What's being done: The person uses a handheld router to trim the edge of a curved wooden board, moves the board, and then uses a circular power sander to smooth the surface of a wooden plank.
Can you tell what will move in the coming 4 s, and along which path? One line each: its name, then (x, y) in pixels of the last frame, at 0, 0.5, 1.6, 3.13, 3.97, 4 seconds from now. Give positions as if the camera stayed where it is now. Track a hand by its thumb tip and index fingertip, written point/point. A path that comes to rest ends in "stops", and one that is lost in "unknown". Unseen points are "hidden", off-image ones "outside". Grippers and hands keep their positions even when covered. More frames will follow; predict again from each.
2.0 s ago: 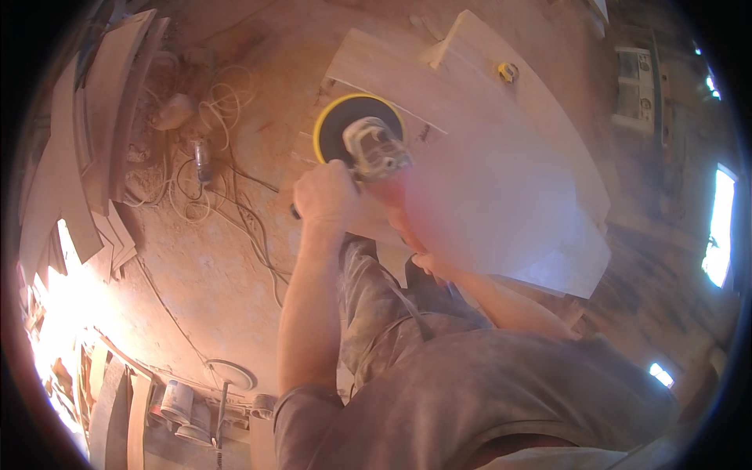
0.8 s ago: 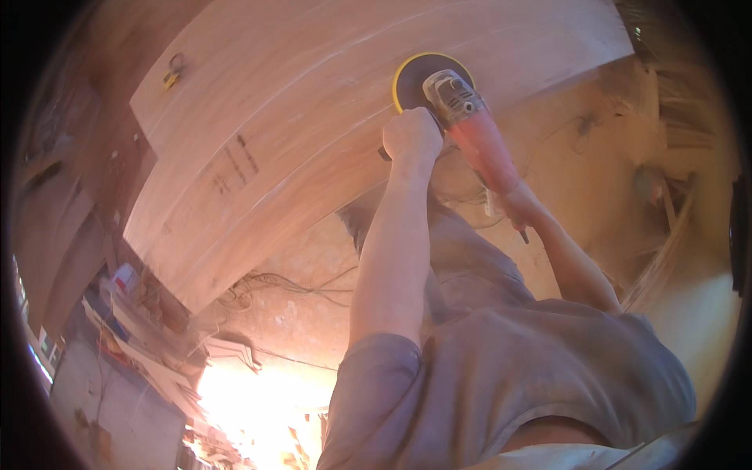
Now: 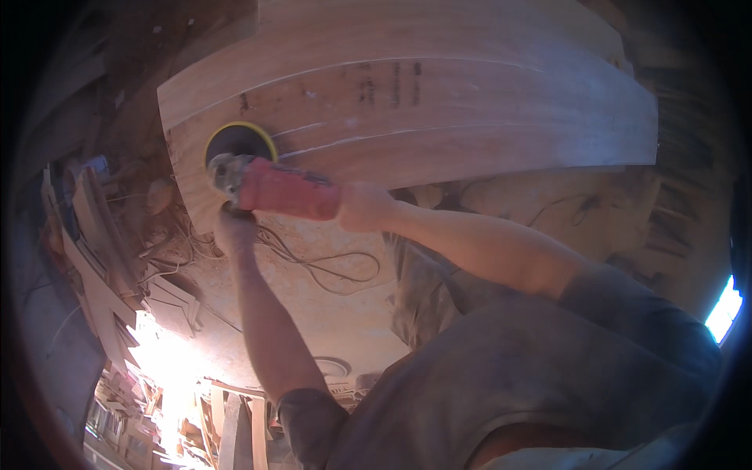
red power sander with yellow-rimmed disc: (259, 180) (327, 99) (501, 85) (575, 102) (559, 117) (555, 121)
left hand: (245, 206)/(239, 205) (294, 121)/(287, 119) (482, 92)/(476, 89) (567, 106)/(558, 103) (552, 130)/(543, 127) (548, 135)/(539, 132)
right hand: (346, 211)/(346, 206) (393, 167)/(391, 158) (538, 166)/(536, 165) (598, 157)/(591, 154) (586, 174)/(579, 170) (583, 175)/(576, 171)

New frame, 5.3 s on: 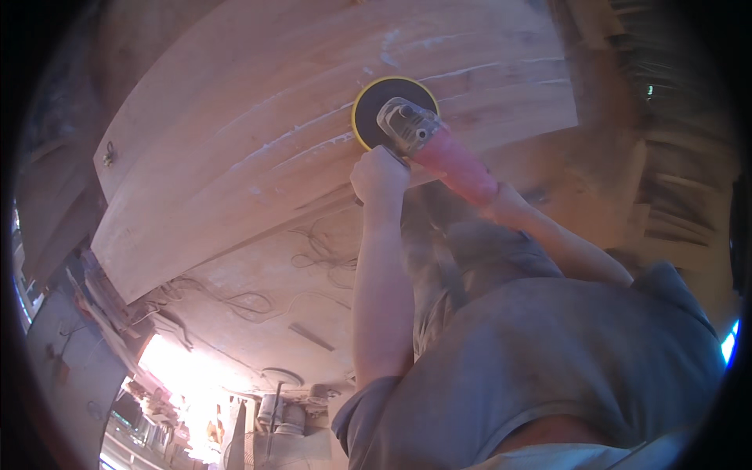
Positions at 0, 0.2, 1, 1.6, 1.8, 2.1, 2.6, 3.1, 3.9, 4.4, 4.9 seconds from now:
red power sander with yellow-rimmed disc: (422, 137) (386, 137) (418, 106) (496, 90) (517, 94) (464, 73) (462, 138) (518, 85) (505, 43) (379, 54) (244, 142)
left hand: (395, 160)/(387, 162) (369, 165)/(360, 167) (398, 131)/(388, 133) (473, 92)/(462, 95) (493, 92)/(481, 94) (456, 77)/(446, 78) (462, 154)/(444, 146) (501, 81)/(490, 79) (474, 41)/(464, 42) (346, 69)/(342, 71) (240, 167)/(237, 170)
right hand: (482, 213)/(486, 207) (465, 202)/(461, 193) (495, 170)/(488, 165) (531, 174)/(529, 172) (538, 184)/(535, 181) (515, 161)/(510, 158) (528, 203)/(521, 197) (534, 175)/(534, 177) (529, 131)/(530, 132) (442, 136)/(443, 133) (326, 172)/(333, 168)

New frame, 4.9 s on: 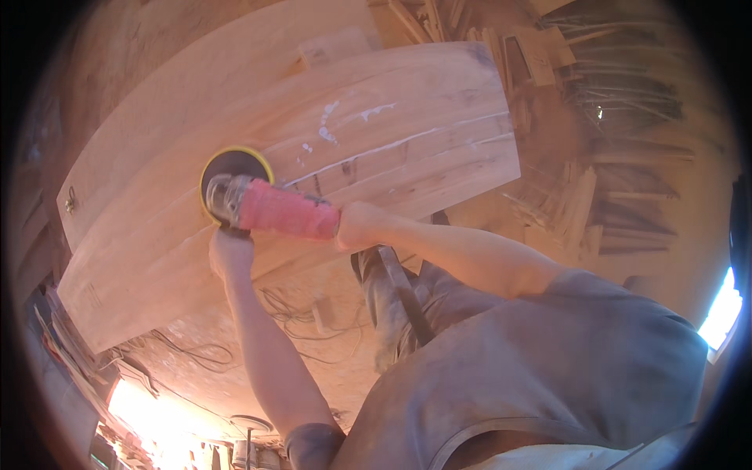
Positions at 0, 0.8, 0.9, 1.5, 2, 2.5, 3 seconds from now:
red power sander with yellow-rimmed disc: (251, 201) (489, 149) (508, 159) (386, 197) (265, 253) (289, 237) (330, 240)
left hand: (245, 229)/(239, 230) (471, 156)/(462, 155) (491, 163)/(483, 162) (352, 226)/(344, 226) (255, 276)/(249, 275) (268, 251)/(263, 250) (294, 251)/(291, 248)
right hand: (348, 236)/(348, 230) (506, 229)/(508, 227) (516, 234)/(518, 234) (436, 271)/(433, 263) (341, 296)/(342, 292) (331, 312)/(336, 312) (342, 315)/(347, 312)

